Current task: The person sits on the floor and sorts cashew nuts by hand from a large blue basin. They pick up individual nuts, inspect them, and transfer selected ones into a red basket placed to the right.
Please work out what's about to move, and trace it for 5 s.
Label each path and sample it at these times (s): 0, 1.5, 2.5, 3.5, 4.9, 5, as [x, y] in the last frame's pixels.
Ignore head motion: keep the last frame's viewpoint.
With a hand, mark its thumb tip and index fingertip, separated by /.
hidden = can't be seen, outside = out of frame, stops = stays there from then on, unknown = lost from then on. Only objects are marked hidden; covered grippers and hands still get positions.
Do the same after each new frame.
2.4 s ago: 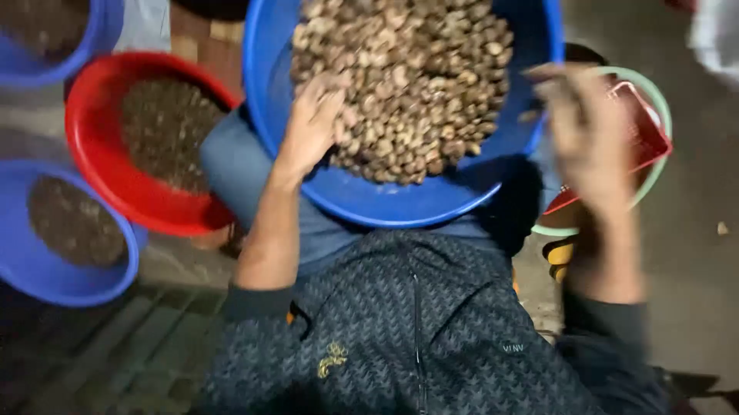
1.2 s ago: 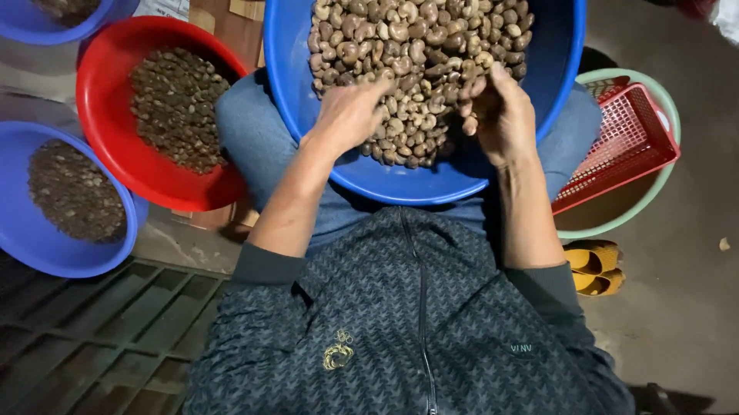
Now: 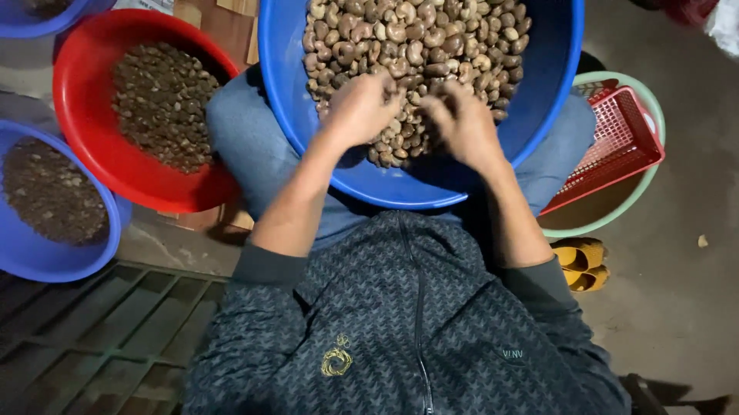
handful of cashew nuts: hidden hidden [446, 128] [381, 135] [390, 135] [396, 136]
handful of cashew nuts: hidden [333, 89] hidden [305, 74] [351, 98] hidden
left hand: [395, 100]/[392, 96] [363, 90]/[362, 86] [358, 133]/[349, 147] [306, 37]/[320, 50] [356, 64]/[357, 69] [389, 84]/[388, 84]
right hand: [425, 104]/[430, 102] [411, 118]/[414, 111] [441, 94]/[431, 111] [371, 104]/[371, 119] [398, 101]/[388, 107] [404, 103]/[387, 107]

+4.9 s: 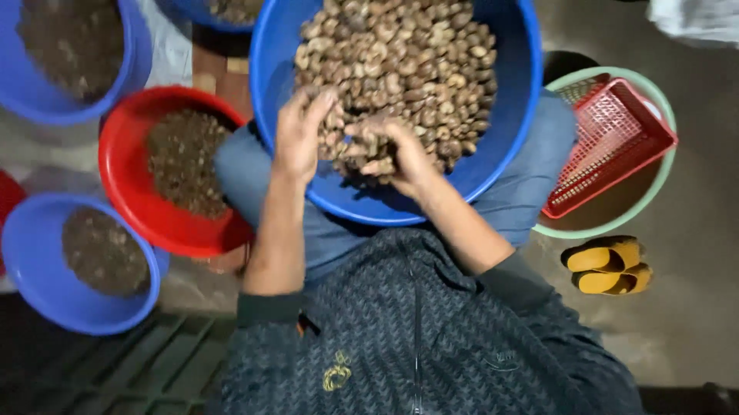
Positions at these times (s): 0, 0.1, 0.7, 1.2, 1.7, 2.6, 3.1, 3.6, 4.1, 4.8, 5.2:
handful of cashew nuts: [369, 152] [378, 152] [503, 161] [583, 187] hidden hidden hidden hidden hidden hidden hidden
left hand: [328, 95]/[331, 98] [359, 107]/[360, 107] [372, 144]/[372, 143] [348, 147]/[349, 142] [346, 146]/[341, 141] [351, 141]/[343, 137] [338, 134]/[330, 130] [346, 123]/[350, 105] [356, 138]/[363, 134] [344, 133]/[356, 120] [351, 131]/[357, 122]
right hand: [372, 121]/[365, 127] [380, 121]/[367, 128] [537, 119]/[493, 127] [614, 172]/[599, 172] [649, 145]/[647, 147] [359, 168]/[354, 122] [455, 147]/[446, 126] [418, 184]/[418, 147] [439, 144]/[440, 138] [412, 121]/[414, 104] [425, 106]/[423, 115]

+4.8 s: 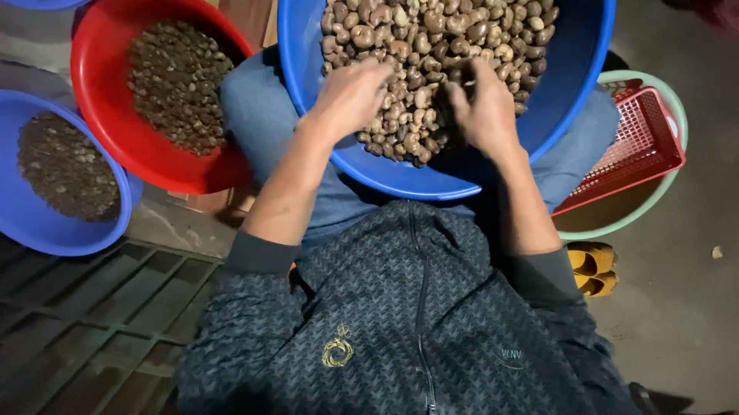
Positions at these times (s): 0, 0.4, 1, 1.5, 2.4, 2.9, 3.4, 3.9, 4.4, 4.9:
handful of cashew nuts: hidden [476, 105] [486, 99] [496, 93] hidden hidden hidden hidden hidden hidden
left hand: [373, 87]/[389, 76] [380, 87]/[388, 78] [369, 50]/[371, 54] [351, 96]/[348, 109] [354, 95]/[356, 110] [359, 98]/[365, 96] [385, 106]/[376, 92] [411, 91]/[413, 101] [393, 128]/[398, 106] [381, 135]/[385, 127]
right hand: [452, 89]/[459, 70] [476, 73]/[469, 83] [422, 99]/[416, 86] [514, 80]/[499, 55] [439, 106]/[439, 98] [410, 124]/[410, 120] [403, 123]/[409, 121] [453, 97]/[444, 109] [435, 127]/[429, 116] [456, 126]/[463, 118]

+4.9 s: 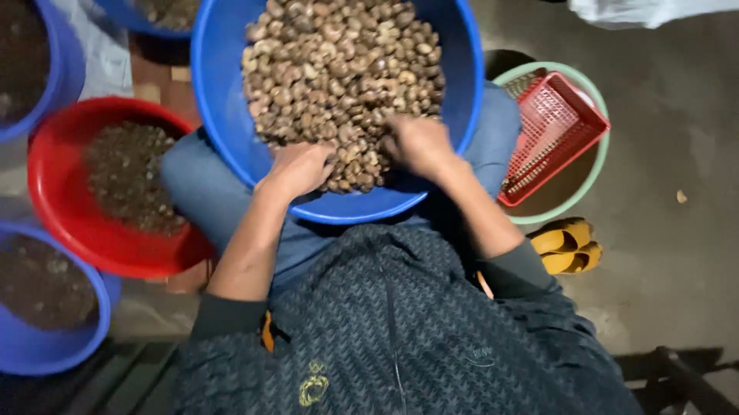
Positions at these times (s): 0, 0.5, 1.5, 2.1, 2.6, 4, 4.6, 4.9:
left hand: [326, 166]/[329, 158] [316, 164]/[321, 171] [270, 112]/[307, 90] [272, 71]/[272, 55] [265, 69]/[257, 43] [302, 15]/[299, 14] [312, 31]/[315, 18] [314, 16]/outside
right hand: [391, 141]/[396, 133] [387, 112]/[387, 98] [358, 48]/outside [333, 24]/outside [302, 15]/outside [351, 97]/[328, 68] [373, 19]/outside [355, 3]/outside

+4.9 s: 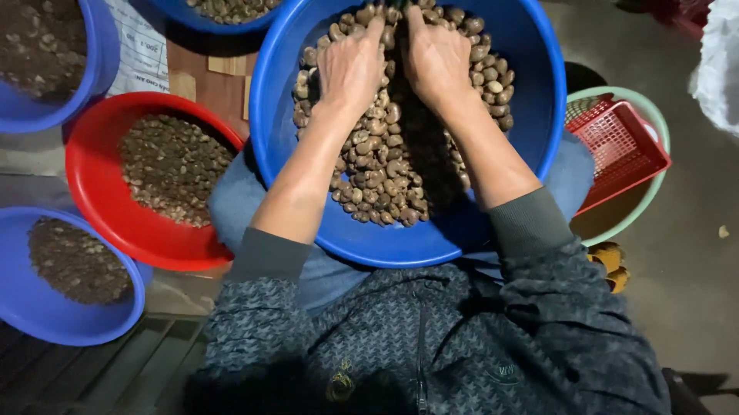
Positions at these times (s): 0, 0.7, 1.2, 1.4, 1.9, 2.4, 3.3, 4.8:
handful of cashew nuts: hidden [439, 131] [445, 145] [438, 147] [406, 183] [604, 186] hidden hidden
left hand: [369, 43]/[373, 20] [377, 50]/[368, 17] [377, 52]/[370, 17] [383, 56]/[376, 46] [435, 180]/[434, 166] [368, 184]/[368, 173] [417, 169]/[432, 132] [423, 127]/[438, 104]
right hand: [415, 38]/[419, 20] [439, 106]/[425, 109] [456, 106]/[430, 119] [451, 109]/[425, 120] [409, 129]/[387, 138] [629, 159]/[618, 146] [623, 174]/[626, 160] [534, 140]/[512, 133]

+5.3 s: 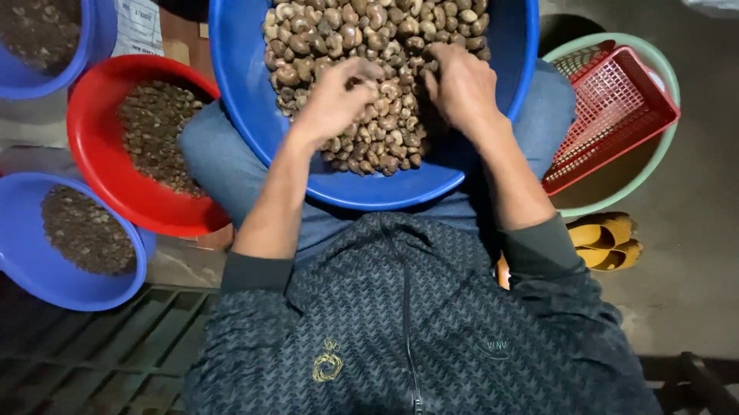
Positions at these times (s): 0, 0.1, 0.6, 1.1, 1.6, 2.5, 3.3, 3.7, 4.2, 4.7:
handful of cashew nuts: hidden hidden hidden hidden [482, 68] hidden hidden hidden [455, 100] hidden
left hand: [372, 93]/[383, 71] [345, 82]/[362, 72] [374, 75]/[376, 67] [383, 73]/[376, 63] [392, 76]/[380, 60] [362, 107]/[374, 101] [364, 114]/[363, 112] [362, 101]/[365, 104] [360, 104]/[350, 81] [362, 106]/[351, 81]
right hand: [431, 76]/[433, 49] [433, 80]/[433, 65] [435, 71]/[438, 73] [433, 82]/[441, 54] [486, 30]/[479, 53] [422, 114]/[433, 91] [410, 110]/[416, 97] [418, 112]/[417, 98] [447, 80]/[438, 71] [417, 89]/[429, 71]

